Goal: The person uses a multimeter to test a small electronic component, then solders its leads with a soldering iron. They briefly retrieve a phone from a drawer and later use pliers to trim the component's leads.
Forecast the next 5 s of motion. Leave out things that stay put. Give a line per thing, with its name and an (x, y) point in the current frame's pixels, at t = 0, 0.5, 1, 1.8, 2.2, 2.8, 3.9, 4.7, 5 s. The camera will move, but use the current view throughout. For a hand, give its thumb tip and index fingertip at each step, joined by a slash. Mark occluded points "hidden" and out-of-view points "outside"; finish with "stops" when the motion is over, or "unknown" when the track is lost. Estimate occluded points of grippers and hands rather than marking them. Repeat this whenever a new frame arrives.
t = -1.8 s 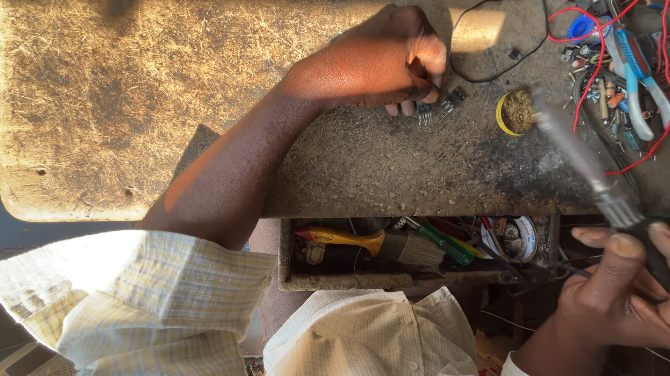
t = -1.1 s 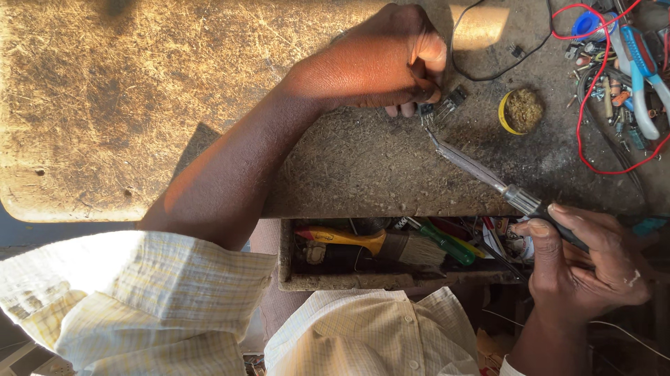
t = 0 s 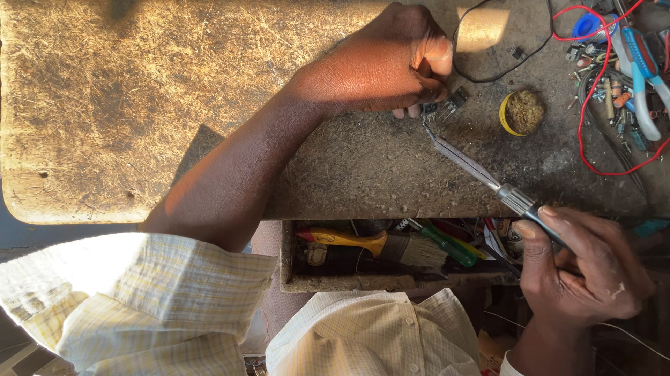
soldering iron: (514, 198) (517, 197) (518, 196) (562, 200) (529, 205) (519, 202) (553, 210) (560, 202) (545, 205)
small multi-pin electronic component: (429, 110) (430, 110) (432, 111) (440, 109) (441, 109) (438, 110) (445, 109) (454, 103) (448, 107)
left hand: (447, 78)/(432, 82) (451, 87)/(432, 91) (451, 90)/(431, 92) (457, 74)/(441, 89) (456, 78)/(440, 88) (456, 85)/(443, 92) (462, 76)/(444, 88) (441, 95)/(446, 90) (443, 93)/(453, 91)
right hand: (523, 225)/(549, 214) (528, 221)/(555, 210) (538, 217)/(558, 206) (583, 233)/(595, 221) (549, 231)/(567, 224) (529, 229)/(553, 224) (572, 239)/(594, 233) (581, 234)/(595, 225) (564, 233)/(581, 228)

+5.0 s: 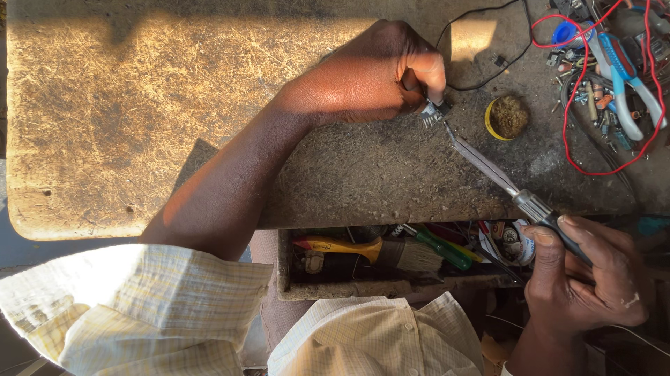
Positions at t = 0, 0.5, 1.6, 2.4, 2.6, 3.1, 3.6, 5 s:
soldering iron: (529, 204) (520, 202) (515, 204) (515, 206) (515, 206) (509, 204) (518, 211) (508, 202)
right hand: (549, 230)/(564, 225) (532, 229)/(556, 219) (526, 233)/(545, 225) (525, 234)/(548, 224) (523, 234)/(546, 226) (516, 229)/(536, 223) (528, 238)/(553, 233) (518, 228)/(538, 219)

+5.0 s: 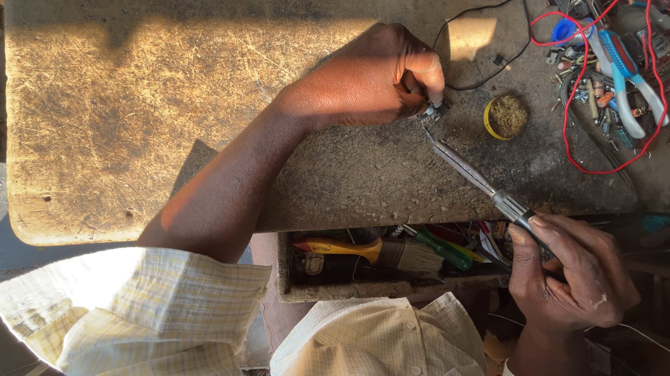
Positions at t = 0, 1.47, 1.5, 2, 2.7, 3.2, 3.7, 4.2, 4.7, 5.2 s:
soldering iron: (507, 205) outside outside outside outside stops
small multi-pin electronic component: (428, 112) (420, 123) (420, 125) (417, 124) (418, 125) (411, 136) (416, 139) (420, 132) (416, 136) (417, 141)
smartphone: hidden hidden hidden hidden hidden (495, 258) (496, 263) (499, 253) (522, 281) (514, 277)
wooden tool drawer: (414, 263) (414, 263) (414, 263) (414, 263) (414, 263) (416, 307) (426, 300) stops
left hand: (429, 101)/(432, 100) (408, 116)/(421, 107) (409, 116)/(421, 108) (408, 117)/(422, 114) (410, 116)/(426, 115) (405, 127)/(400, 124) (413, 130)/(420, 127) (417, 118)/(424, 117) (401, 135)/(411, 134) (389, 145)/(401, 143)
right hand: (517, 231)/(537, 223) outside outside outside (513, 276)/(511, 272) (404, 346)/(427, 324) (462, 266)/(518, 248) (469, 258)/(520, 221) (477, 293)/(535, 261) (479, 295)/(537, 265)

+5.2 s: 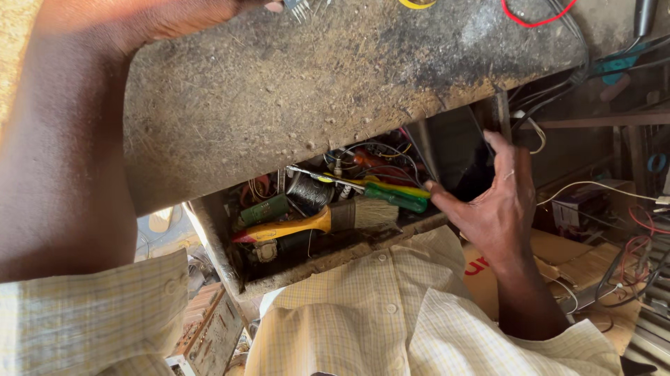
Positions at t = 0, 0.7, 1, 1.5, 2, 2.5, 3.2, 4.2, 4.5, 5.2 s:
small multi-pin electronic component: (296, 6) outside outside outside outside outside outside hidden hidden outside
smartphone: (459, 151) (464, 142) (465, 127) (447, 134) (439, 139) stops
left hand: (261, 24)/(278, 17) (264, 17)/(284, 7) outside outside outside outside outside unknown
right hand: (433, 184)/(484, 132) (436, 164)/(490, 119) (434, 137)/(487, 100) (424, 128)/(475, 96) (489, 118)/(518, 97) (408, 29)/outside outside (410, 172)/(412, 165) (525, 141)/(542, 131) (430, 162)/(476, 119)

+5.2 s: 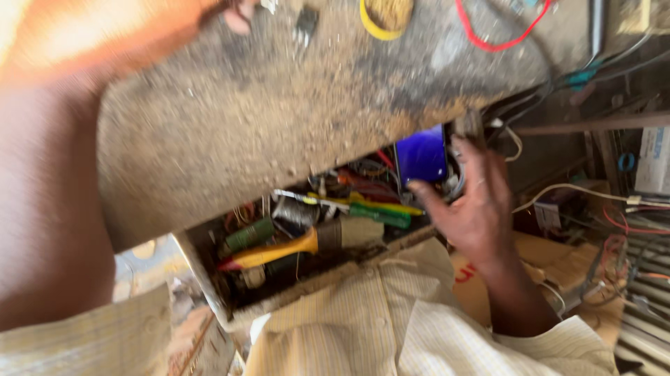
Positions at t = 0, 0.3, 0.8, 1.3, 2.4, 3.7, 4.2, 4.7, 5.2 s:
small multi-pin electronic component: (269, 5) outside outside outside outside outside outside outside outside
blue-handled pliers: outside outside outside outside outside outside (310, 1) stops
left hand: outside/(254, 3) outside outside outside outside outside outside outside outside
right hand: (416, 182)/(457, 139) (486, 115)/(513, 89) outside outside outside (340, 27)/(297, 0) (342, 41)/(298, 5) (346, 31)/(300, 8) (348, 40)/(298, 7)

